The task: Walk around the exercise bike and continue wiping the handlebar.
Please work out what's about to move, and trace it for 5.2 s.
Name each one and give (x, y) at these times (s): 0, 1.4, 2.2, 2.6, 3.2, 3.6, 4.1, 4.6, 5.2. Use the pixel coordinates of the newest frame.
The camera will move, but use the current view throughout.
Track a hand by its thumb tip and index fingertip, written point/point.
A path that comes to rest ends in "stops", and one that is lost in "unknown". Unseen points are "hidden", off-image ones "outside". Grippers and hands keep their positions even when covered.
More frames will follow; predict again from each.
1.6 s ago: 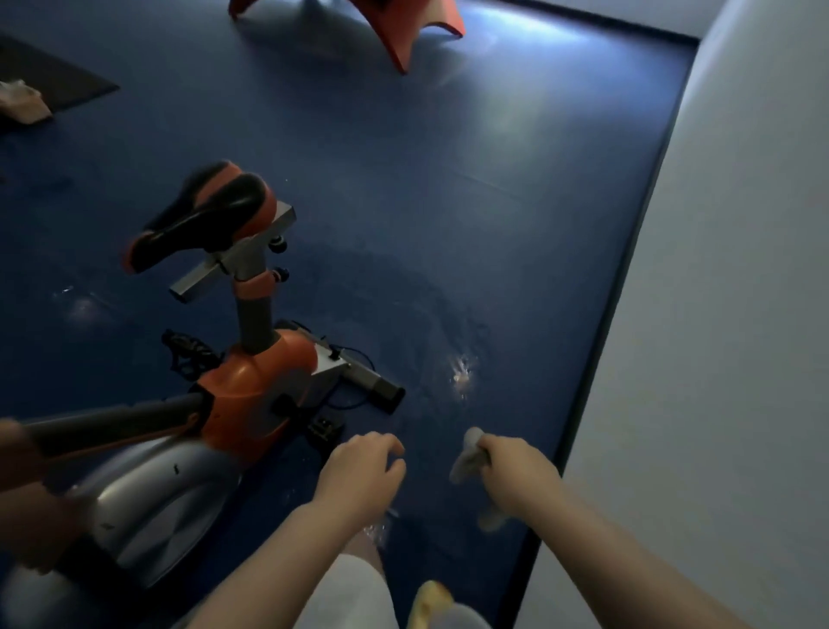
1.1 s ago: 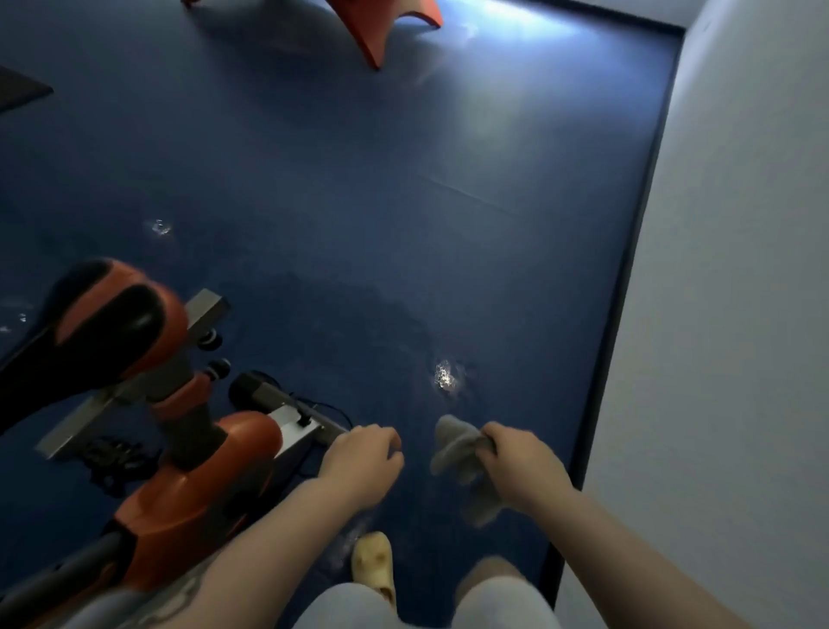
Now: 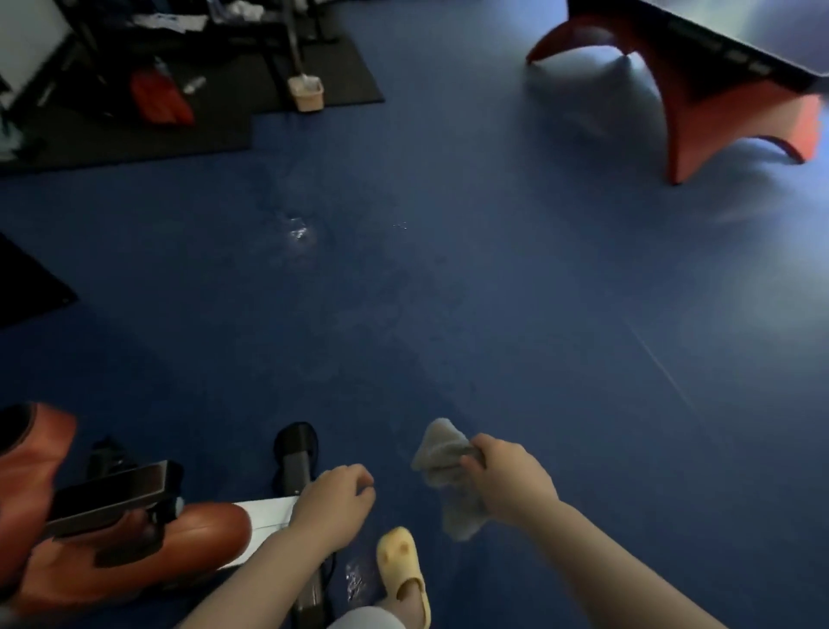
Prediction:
gray cleaning cloth: (451, 473) (254, 208) (10, 204) outside outside outside outside outside outside
left hand: (371, 485)/(375, 477) (221, 266)/(229, 271) (50, 253)/(52, 258) outside outside outside outside outside outside
right hand: (465, 450)/(468, 460) (243, 191)/(244, 202) outside outside outside outside outside outside outside

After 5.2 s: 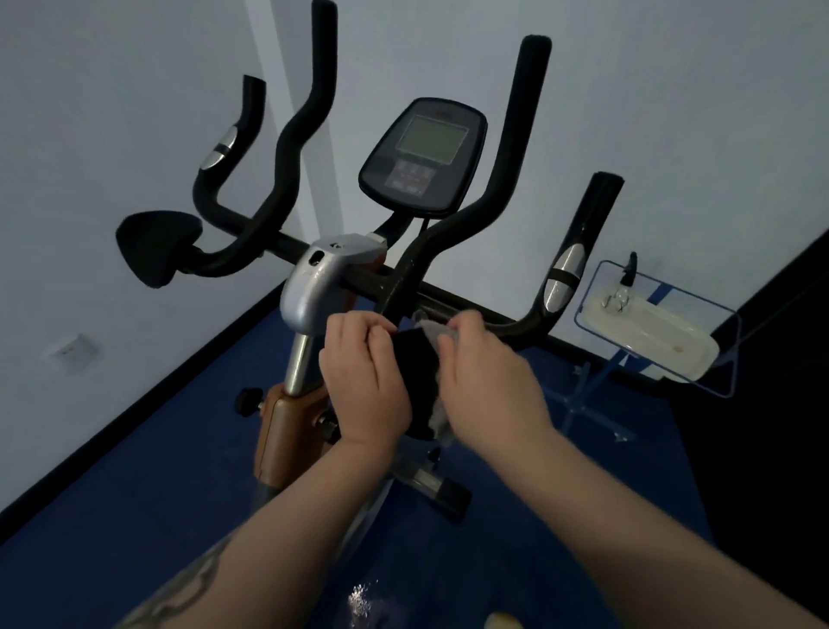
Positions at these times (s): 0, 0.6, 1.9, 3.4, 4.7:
gray cleaning cloth: (437, 357) (447, 359) (491, 347) (526, 312) (559, 222)
left hand: (371, 327)/(391, 331) (375, 339)/(391, 341) (426, 305)/(432, 294) (482, 259)/(504, 245) (492, 276)/(514, 267)
right hand: (440, 325)/(445, 330) (435, 364)/(447, 335) (507, 359)/(491, 322) (520, 317)/(513, 314) (595, 139)/(572, 172)

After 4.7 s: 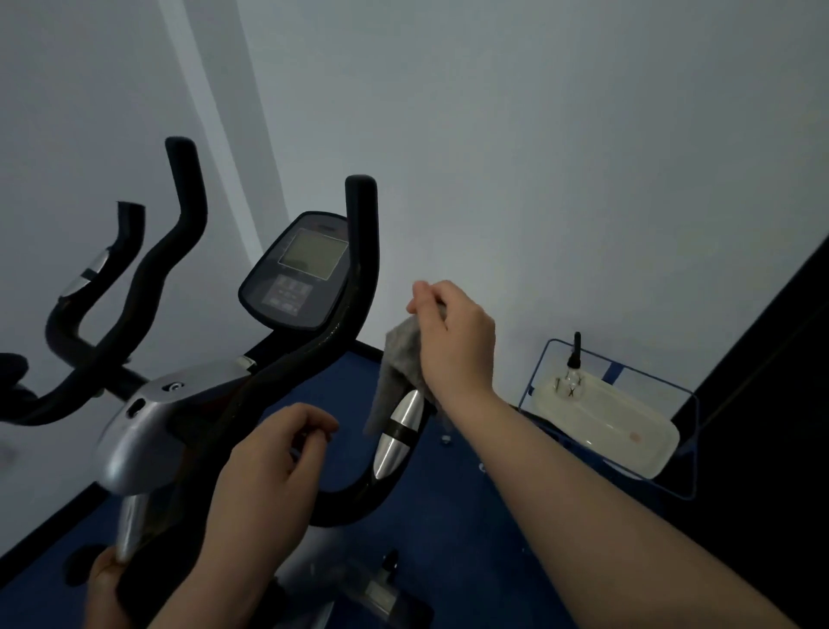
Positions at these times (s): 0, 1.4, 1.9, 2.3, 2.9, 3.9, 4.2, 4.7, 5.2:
gray cleaning cloth: (400, 363) (424, 327) (413, 361) (438, 372) (375, 475) (309, 535) (301, 441) (247, 410) (179, 442)
left hand: (318, 433)/(338, 425) (311, 432)/(336, 429) (303, 428)/(329, 426) (302, 429)/(325, 424) (231, 469)/(250, 464) (152, 504)/(173, 489) (132, 513)/(151, 505) (154, 508)/(171, 489) (150, 516)/(148, 503)
right hand: (427, 275)/(413, 306) (435, 317)/(442, 297) (469, 340)/(437, 341) (374, 420)/(393, 379) (368, 427)/(387, 430) (225, 475)/(255, 456) (269, 378)/(273, 361) (225, 393)/(225, 375) (197, 452)/(183, 456)

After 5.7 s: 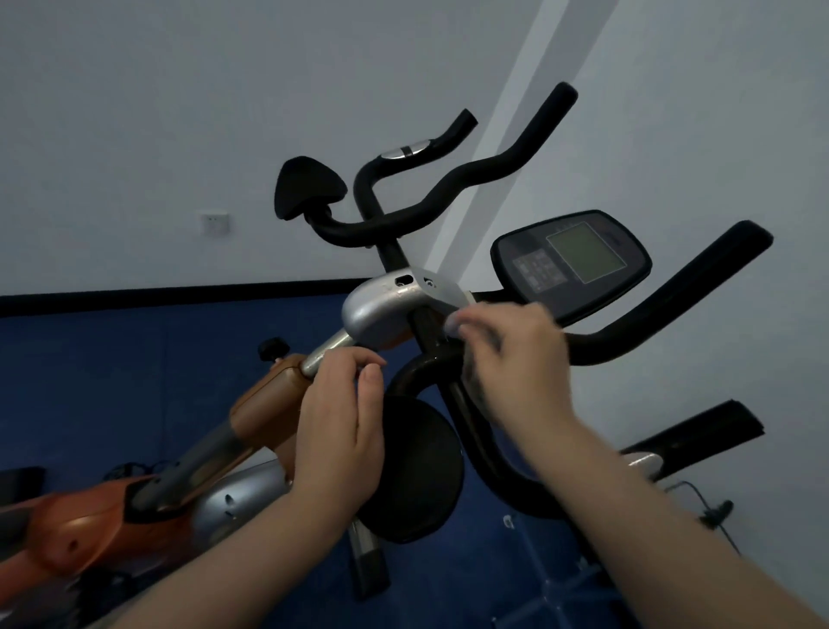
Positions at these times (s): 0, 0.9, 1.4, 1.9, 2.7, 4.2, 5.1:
gray cleaning cloth: (462, 340) (434, 348) (524, 372) (543, 350) (545, 338) (689, 303) (782, 249)
left hand: (369, 364)/(384, 366) (388, 357)/(398, 356) (472, 324)/(487, 319) (478, 342)/(495, 337) (476, 343)/(494, 324) (583, 303)/(609, 301) (583, 307)/(598, 311)
right hand: (466, 324)/(449, 318) (437, 379)/(419, 352) (545, 335)/(532, 322) (542, 351)/(553, 298) (512, 345)/(552, 306) (668, 307)/(698, 281) (796, 246)/outside

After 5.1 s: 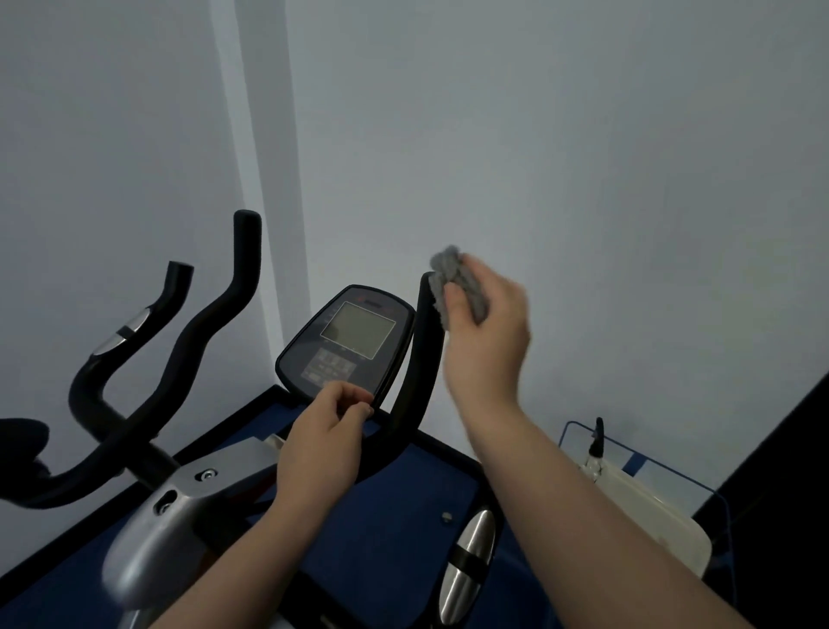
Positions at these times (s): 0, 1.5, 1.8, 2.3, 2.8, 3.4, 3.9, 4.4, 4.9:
gray cleaning cloth: (456, 285) (448, 285) (459, 308) (451, 328) (402, 369) (404, 402) (342, 437) (225, 475) (210, 545)
left hand: (363, 403)/(375, 401) (350, 427)/(362, 438) (351, 425)/(361, 438) (355, 427)/(367, 441) (350, 427)/(361, 438) (334, 442)/(349, 444) (247, 565)/(272, 514) outside outside
right hand: (461, 280)/(471, 250) (444, 273)/(427, 263) (454, 288)/(440, 285) (462, 293)/(450, 287) (396, 375)/(388, 342) (389, 375)/(373, 392) (335, 422)/(317, 405) (210, 482)/(189, 448) (205, 561)/(199, 542)

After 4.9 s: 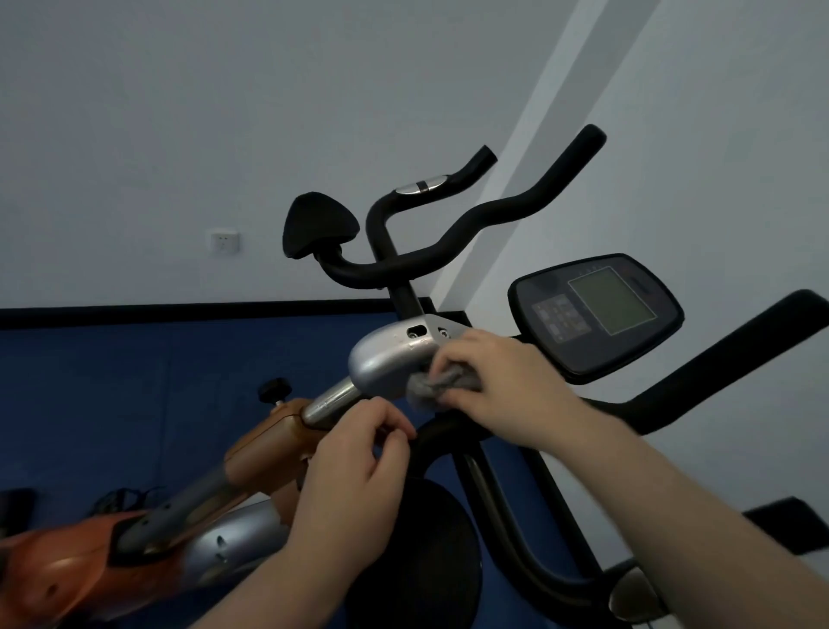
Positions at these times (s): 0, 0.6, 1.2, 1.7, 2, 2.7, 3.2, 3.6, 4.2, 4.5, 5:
gray cleaning cloth: (440, 386) (442, 375) (366, 338) (376, 336) (370, 343) (472, 316) (471, 311) (509, 353) (584, 278) (551, 290) (562, 308)
left hand: (400, 431)/(416, 435) (407, 434)/(418, 433) (410, 437)/(417, 439) (414, 436)/(426, 442) (414, 439)/(428, 447) (421, 300)/(438, 301) (416, 306)/(435, 303) (428, 304)/(446, 304) (482, 297)/(491, 309) (483, 301)/(491, 313) (483, 305)/(488, 320)
right hand: (432, 394)/(434, 378) (432, 379)/(443, 365) (355, 352)/(343, 332) (413, 341)/(372, 325) (387, 350)/(356, 322) (467, 332)/(475, 324) (456, 329)/(450, 318) (541, 321)/(531, 305) (558, 312)/(569, 271) (516, 336)/(530, 287) (538, 358)/(558, 304)

